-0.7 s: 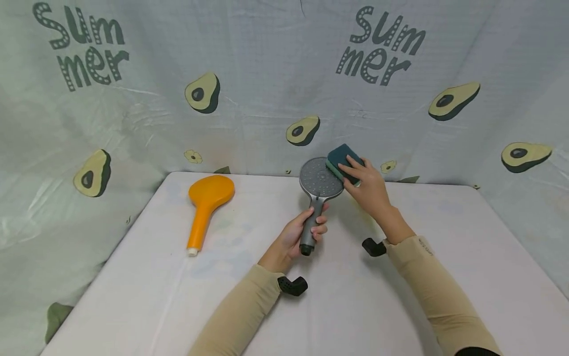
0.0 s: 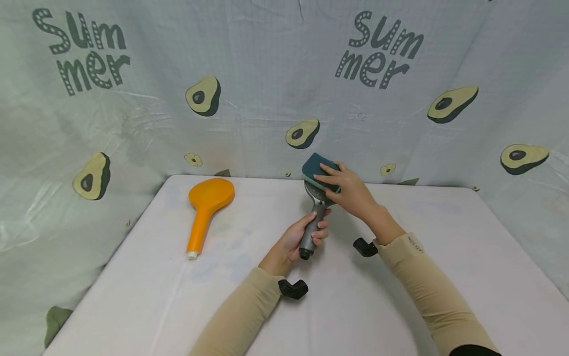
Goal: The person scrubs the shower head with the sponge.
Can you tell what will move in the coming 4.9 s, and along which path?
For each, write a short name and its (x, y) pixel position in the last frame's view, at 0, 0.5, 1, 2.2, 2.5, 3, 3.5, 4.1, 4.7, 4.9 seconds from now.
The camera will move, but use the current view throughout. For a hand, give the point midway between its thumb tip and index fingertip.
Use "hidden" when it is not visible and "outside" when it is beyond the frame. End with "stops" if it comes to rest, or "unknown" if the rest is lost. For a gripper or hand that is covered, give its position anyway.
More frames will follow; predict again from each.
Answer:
gray shower head: (319, 202) (320, 204) (318, 202) (297, 194) (292, 195) (293, 201) (290, 199) (288, 201) (281, 197) (286, 198)
green scouring sponge: (322, 173) (319, 172) (322, 178) (342, 175) (340, 180) (337, 185) (328, 200) (320, 205) (322, 204) (312, 200)
left hand: (319, 210) (322, 212) (318, 209) (297, 201) (298, 202) (297, 202) (294, 201) (283, 200) (275, 198) (281, 198)
right hand: (316, 183) (313, 184) (315, 193) (335, 185) (333, 189) (331, 193) (326, 210) (318, 216) (320, 214) (311, 213)

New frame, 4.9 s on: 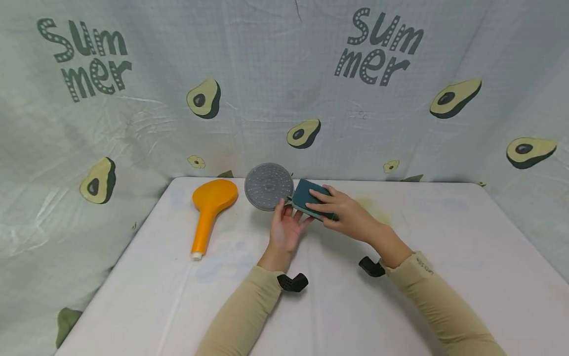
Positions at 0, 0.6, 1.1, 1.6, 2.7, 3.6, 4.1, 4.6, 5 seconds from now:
green scouring sponge: (313, 200) (317, 201) (330, 209) (315, 203) (321, 209) (319, 206) (333, 212) (317, 207) (339, 214)
right hand: (312, 212) (315, 213) (329, 217) (314, 217) (319, 224) (318, 213) (328, 215) (315, 217) (335, 217)

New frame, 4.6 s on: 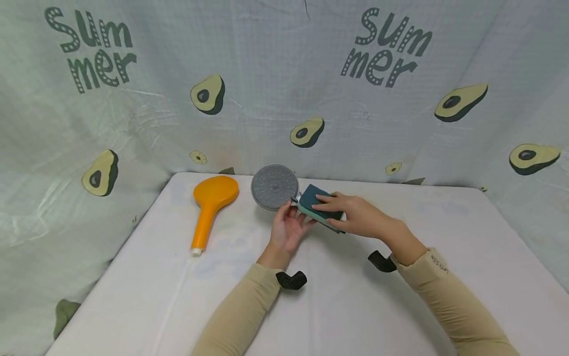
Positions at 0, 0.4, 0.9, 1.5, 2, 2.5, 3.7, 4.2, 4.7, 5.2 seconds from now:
green scouring sponge: (320, 206) (342, 214) (332, 209) (317, 205) (337, 212) (328, 207) (326, 204) (336, 206) (324, 199) (340, 207)
right hand: (318, 215) (338, 216) (328, 218) (314, 219) (335, 224) (328, 218) (323, 214) (335, 216) (323, 210) (338, 217)

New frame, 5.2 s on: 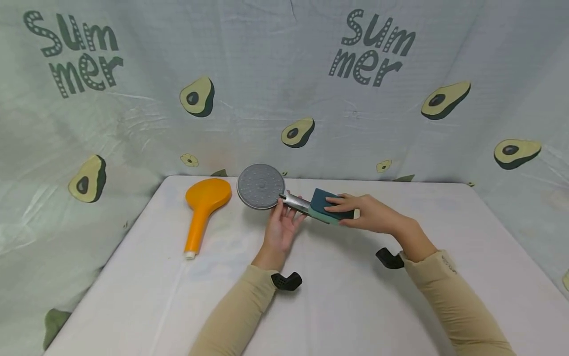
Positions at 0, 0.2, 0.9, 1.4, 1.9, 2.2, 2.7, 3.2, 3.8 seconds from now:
green scouring sponge: (331, 207) (317, 202) (321, 202) (313, 200) (313, 201) (321, 204) (306, 203) (331, 205) (313, 200)
right hand: (328, 217) (315, 214) (318, 214) (312, 213) (313, 208) (319, 211) (305, 218) (327, 219) (310, 210)

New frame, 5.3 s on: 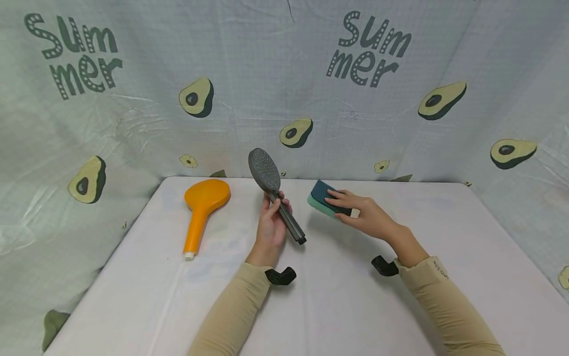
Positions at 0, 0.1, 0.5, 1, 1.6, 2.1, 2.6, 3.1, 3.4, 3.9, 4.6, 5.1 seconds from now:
gray shower head: (274, 193) (274, 193) (275, 192) (278, 194) (284, 199) (285, 197) (285, 196) (283, 194) (283, 195) (287, 194) stops
green scouring sponge: (329, 200) (329, 200) (329, 198) (332, 196) (324, 204) (323, 210) (318, 208) (307, 200) (321, 207) (315, 205) stops
right hand: (328, 210) (328, 210) (328, 208) (331, 208) (325, 216) (323, 220) (317, 218) (305, 212) (318, 215) (315, 207) (316, 200) (314, 200)

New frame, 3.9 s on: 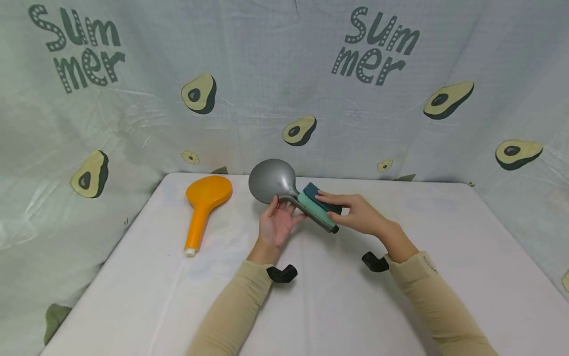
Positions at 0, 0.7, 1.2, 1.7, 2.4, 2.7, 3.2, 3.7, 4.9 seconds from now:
green scouring sponge: (318, 204) (319, 202) (319, 201) (329, 206) (302, 197) (308, 198) (312, 203) (313, 205) (320, 204)
left hand: (277, 191) (272, 190) (275, 189) (264, 192) (269, 192) (269, 192) (265, 191) (265, 193) (270, 191)
right hand: (318, 207) (319, 199) (318, 199) (326, 205) (297, 214) (302, 215) (309, 220) (312, 222) (318, 214)

